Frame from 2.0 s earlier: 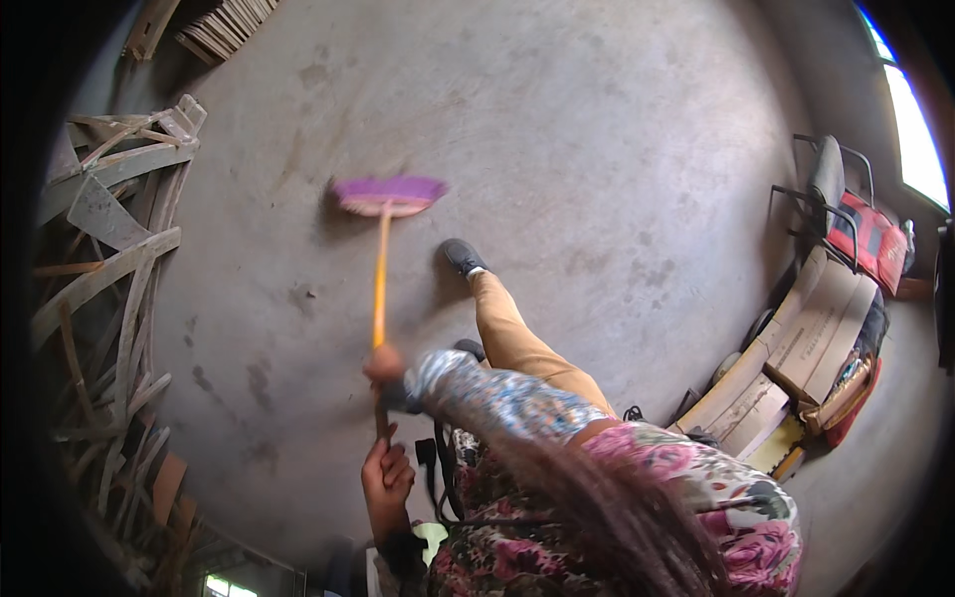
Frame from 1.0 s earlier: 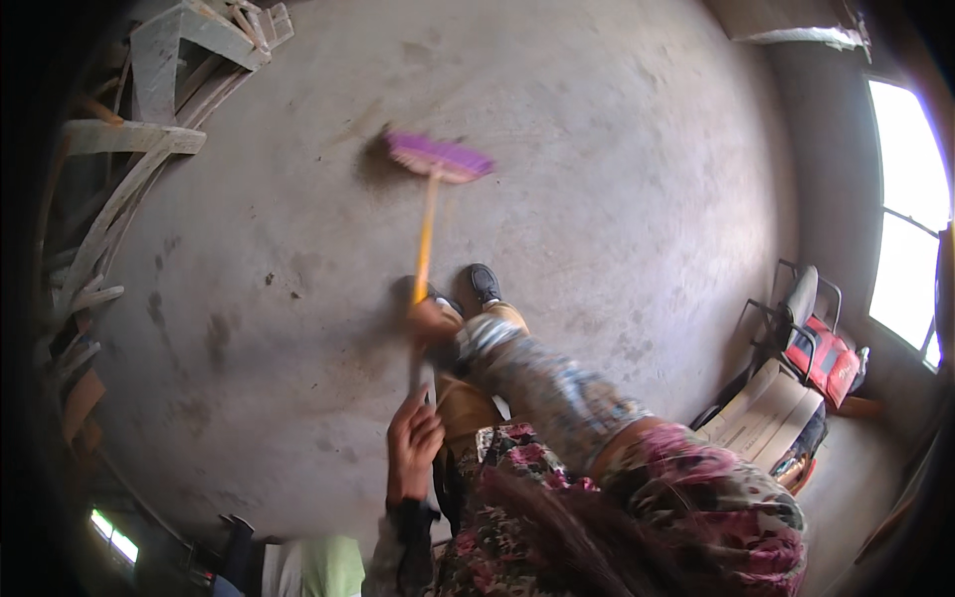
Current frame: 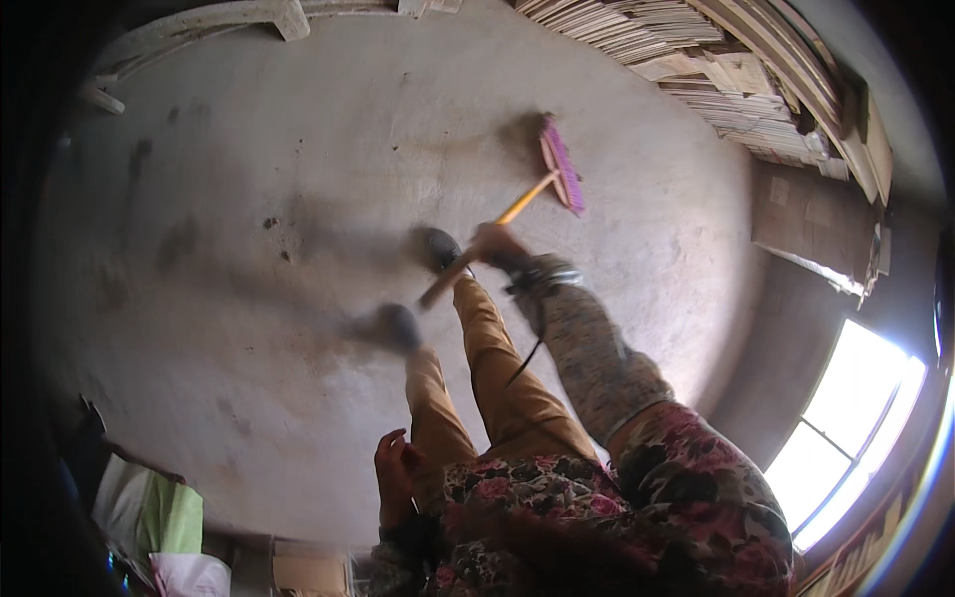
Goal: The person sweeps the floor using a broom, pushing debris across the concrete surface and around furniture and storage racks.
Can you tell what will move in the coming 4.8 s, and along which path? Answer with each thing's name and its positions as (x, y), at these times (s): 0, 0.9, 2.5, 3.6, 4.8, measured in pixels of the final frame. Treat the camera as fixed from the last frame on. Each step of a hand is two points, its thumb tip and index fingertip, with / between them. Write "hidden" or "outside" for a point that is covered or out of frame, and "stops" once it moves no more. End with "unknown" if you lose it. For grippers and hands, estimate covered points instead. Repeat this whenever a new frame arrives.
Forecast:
broom with yellow handle and purple bristles: (518, 206) (494, 69) (274, 309) (147, 181) (170, 141)
left hand: (401, 438)/(407, 432) (454, 411)/(455, 404) (424, 450)/(425, 440) (397, 378)/(390, 370) (330, 353)/(334, 345)
right hand: (459, 253)/(472, 249) (487, 138)/(497, 140) (293, 362)/(300, 361) (154, 210)/(156, 210) (231, 144)/(238, 133)

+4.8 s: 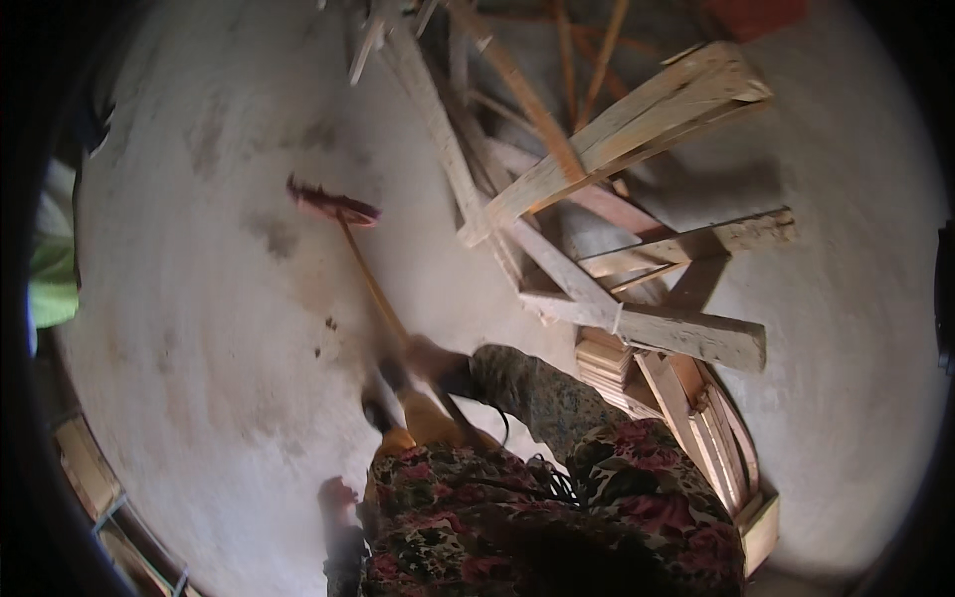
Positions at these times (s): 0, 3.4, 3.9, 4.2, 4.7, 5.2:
broom with yellow handle and purple bristles: (375, 288) (667, 299) (699, 282) (583, 309) (645, 362) (503, 397)
right hand: (402, 356)/(410, 356) (591, 383)/(614, 368) (622, 338)/(652, 327) (557, 342)/(562, 335) (599, 461)/(608, 446) (559, 533)/(566, 512)

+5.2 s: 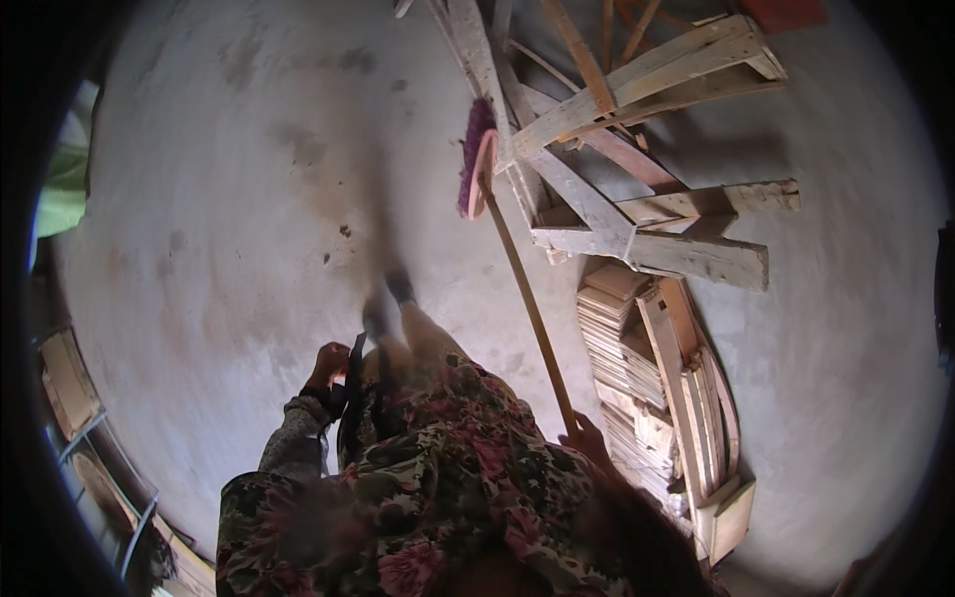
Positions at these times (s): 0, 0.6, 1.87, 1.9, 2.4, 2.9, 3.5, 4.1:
broom with yellow handle and purple bristles: (522, 284) (497, 329) (416, 143) (401, 133) (398, 39) (383, 106) (304, 130) (400, 313)
left hand: (346, 350)/(350, 350) (313, 433)/(315, 429) (321, 389)/(323, 387) (322, 388)/(324, 385) (331, 310)/(333, 308) (347, 294)/(349, 295) (364, 169)/(374, 158) (401, 261)/(409, 256)
right hand: (562, 436)/(571, 414) (501, 319)/(501, 324) (370, 185)/(376, 181) (358, 174)/(363, 170) (416, 75)/(420, 75) (365, 139)/(368, 141) (387, 141)/(401, 129) (425, 252)/(419, 237)

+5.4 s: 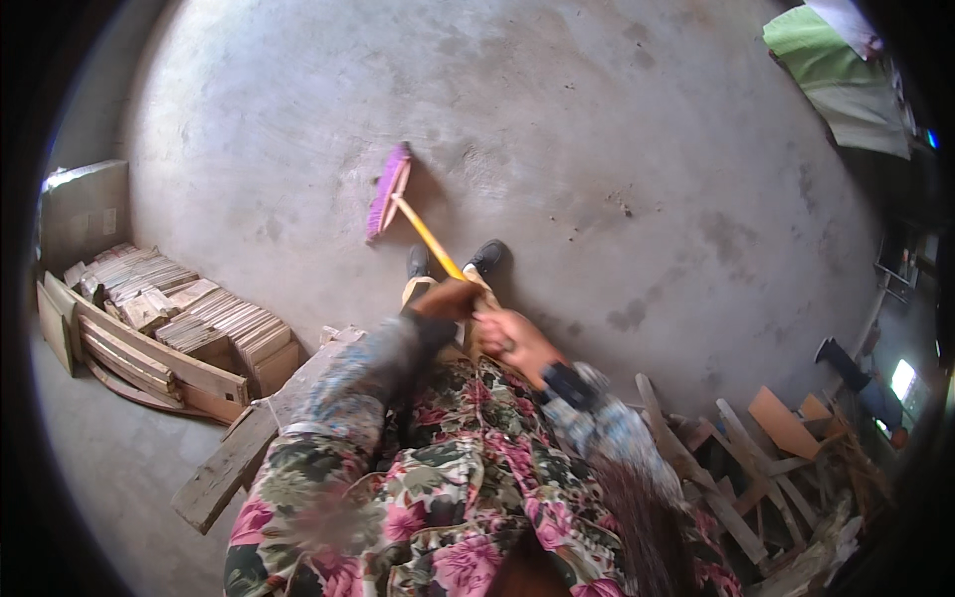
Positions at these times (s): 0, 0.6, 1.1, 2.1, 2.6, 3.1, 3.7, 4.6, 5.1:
broom with yellow handle and purple bristles: (430, 242) (488, 133) (427, 76) (467, 19) (685, 71) (507, 58) (334, 32) (453, 27) outside
left hand: (485, 290)/(487, 293) (529, 245)/(527, 250) (489, 148)/(488, 151) (507, 94)/(503, 94) (684, 145)/(677, 149) (570, 142)/(563, 146) (402, 79)/(399, 83) (511, 81)/(514, 89) (460, 26)/(457, 34)
right hand: (481, 314)/(493, 318) (495, 287)/(506, 289) (477, 132)/(492, 141) (514, 63)/(533, 73) (651, 144)/(653, 143) (572, 131)/(593, 138) (360, 99)/(369, 97) (453, 88)/(458, 93) (424, 5)/(445, 9)

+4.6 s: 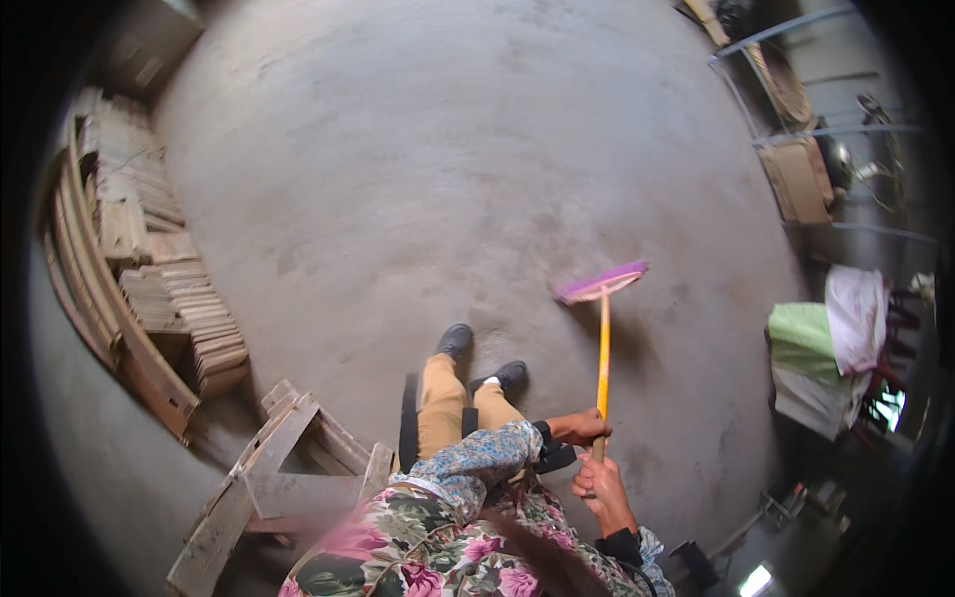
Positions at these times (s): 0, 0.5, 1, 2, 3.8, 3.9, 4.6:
broom with yellow handle and purple bristles: (604, 355) (619, 270) (699, 347) (732, 278) (775, 303) (768, 260) (738, 245)
left hand: (605, 429)/(602, 433) (605, 346)/(598, 350) (682, 409)/(678, 407) (717, 346)/(715, 345) (748, 361)/(743, 360) (742, 318)/(739, 320) (717, 319)/(715, 318)
right hand: (585, 457)/(584, 456) (616, 374)/(624, 390) (700, 413)/(703, 426) (749, 344)/(755, 355) (764, 371)/(767, 378) (764, 333)/(767, 344) (777, 308)/(781, 308)

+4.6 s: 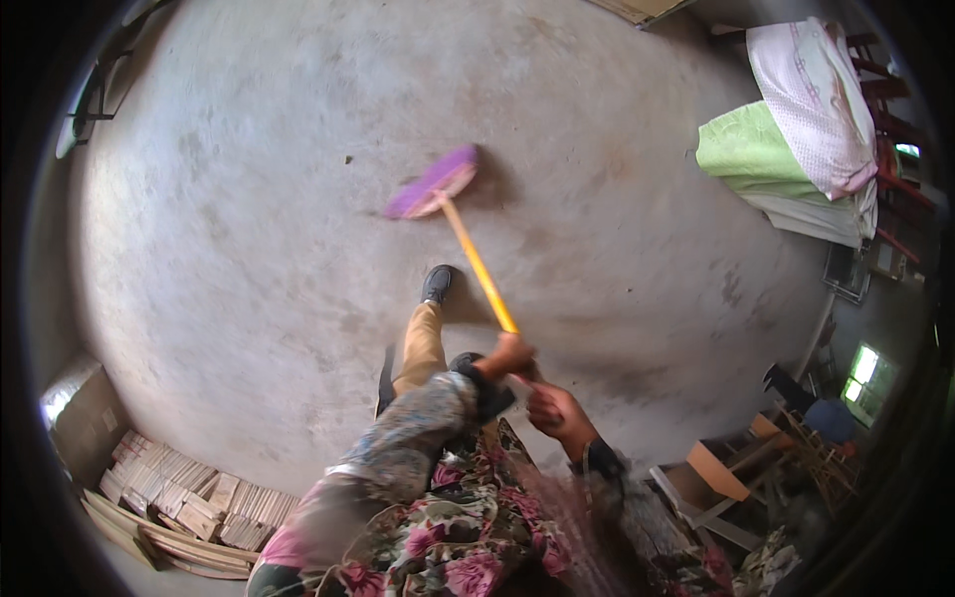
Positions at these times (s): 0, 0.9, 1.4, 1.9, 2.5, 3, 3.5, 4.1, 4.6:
broom with yellow handle and purple bristles: (476, 261) (360, 199) (626, 252) (552, 254) (683, 329) (550, 109) (638, 156) (560, 18) (614, 101)
left hand: (519, 356)/(515, 356) (406, 258)/(407, 252) (630, 327)/(628, 333) (556, 347)/(552, 342) (658, 387)/(652, 390) (557, 199)/(554, 200) (654, 259)/(649, 258) (579, 91)/(577, 96) (627, 208)/(623, 205)
right hand: (539, 382)/(540, 389) (406, 269)/(428, 272) (604, 351)/(605, 353) (570, 360)/(580, 375) (646, 401)/(650, 413) (582, 201)/(598, 215) (690, 233)/(683, 231) (598, 88)/(614, 99) (670, 175)/(665, 176)

